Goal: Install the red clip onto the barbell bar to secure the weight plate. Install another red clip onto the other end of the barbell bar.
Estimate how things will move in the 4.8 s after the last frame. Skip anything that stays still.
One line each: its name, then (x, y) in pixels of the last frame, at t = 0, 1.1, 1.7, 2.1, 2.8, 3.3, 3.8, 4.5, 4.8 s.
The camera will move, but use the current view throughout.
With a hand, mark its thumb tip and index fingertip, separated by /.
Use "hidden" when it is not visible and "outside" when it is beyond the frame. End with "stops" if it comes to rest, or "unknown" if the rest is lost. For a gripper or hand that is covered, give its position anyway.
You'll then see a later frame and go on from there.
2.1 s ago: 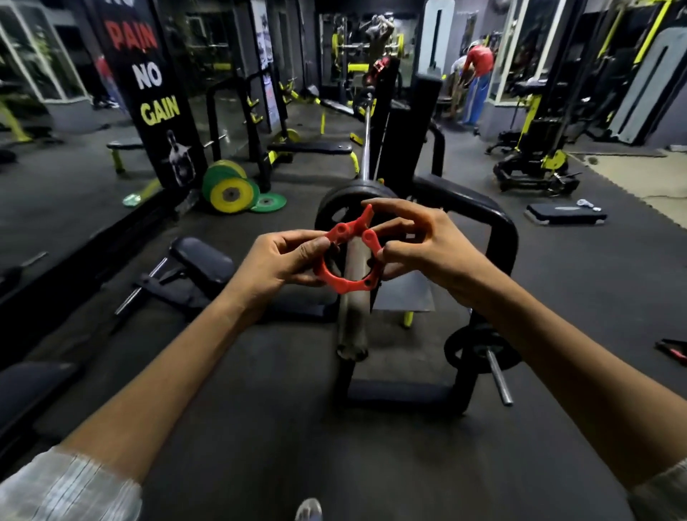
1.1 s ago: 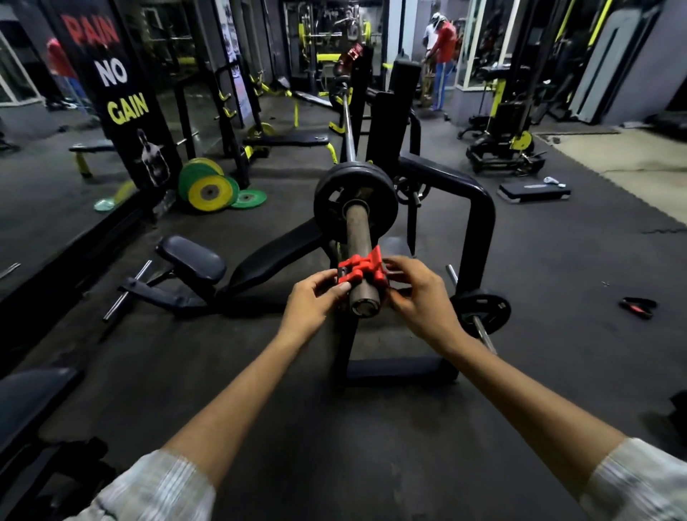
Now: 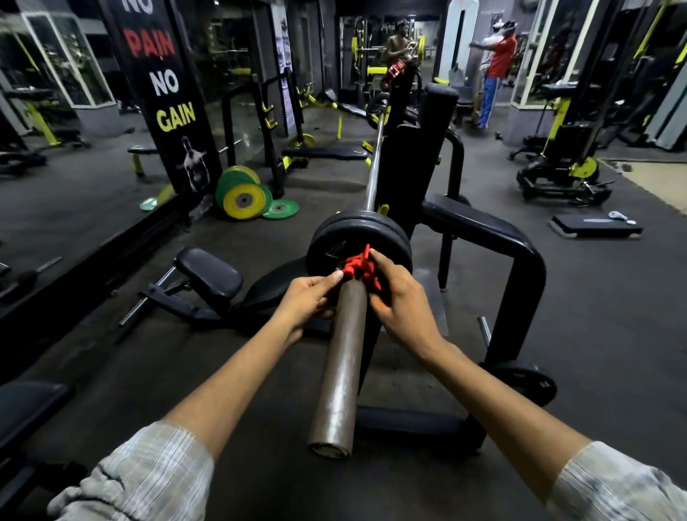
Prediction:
left hand: (341, 274)/(346, 287) (334, 265)/(326, 268) (466, 335)/(462, 290) outside outside (669, 243)/(648, 231) (598, 189)/(581, 182) (514, 143)/(498, 144) (488, 134)/(471, 137)
right hand: (374, 295)/(374, 247) (369, 293)/(362, 246) (482, 354)/(494, 302) outside outside outside/(686, 235) (612, 180)/(603, 175) (519, 139)/(511, 136) (489, 128)/(478, 126)

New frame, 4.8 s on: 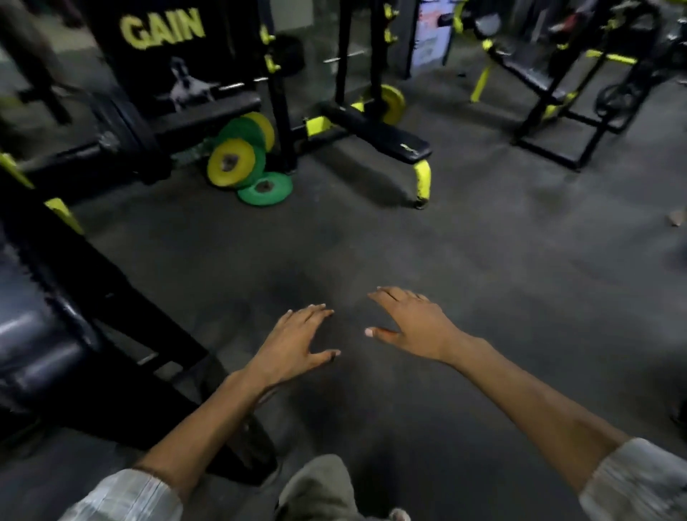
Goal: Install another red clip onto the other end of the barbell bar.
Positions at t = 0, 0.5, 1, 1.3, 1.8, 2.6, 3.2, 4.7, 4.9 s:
red barbell clip: outside outside outside outside outside outside (48, 90) (235, 126) (209, 131)
left hand: (338, 351)/(329, 310) (286, 250)/(265, 234) (218, 201)/(173, 203) (164, 153)/(103, 155) outside outside (120, 55)/(48, 18) (265, 102)/(246, 95) (247, 109)/(230, 107)
right hand: (367, 329)/(371, 290) (303, 227)/(293, 206) (221, 182)/(190, 169) (166, 130)/(121, 114) outside outside (94, 31)/outside (251, 88)/(236, 70) (232, 93)/(211, 73)

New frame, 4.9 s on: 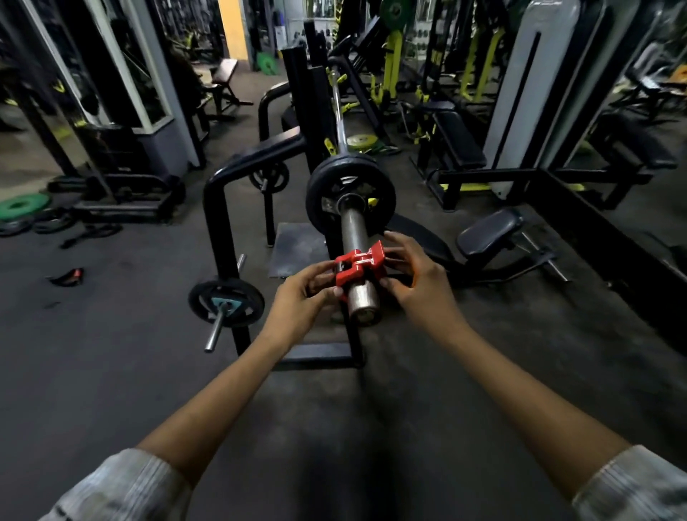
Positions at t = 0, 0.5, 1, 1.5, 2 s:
red barbell clip: (360, 266) (355, 214) (347, 206) (346, 208) (343, 211)
left hand: (340, 293)/(336, 264) (335, 232)/(337, 232) (334, 201)/(339, 215) (343, 180)/(343, 207) (337, 197)/(336, 213)
right hand: (383, 282)/(383, 237) (372, 225)/(368, 203) (368, 211)/(359, 177) (369, 209)/(350, 180) (367, 215)/(343, 185)

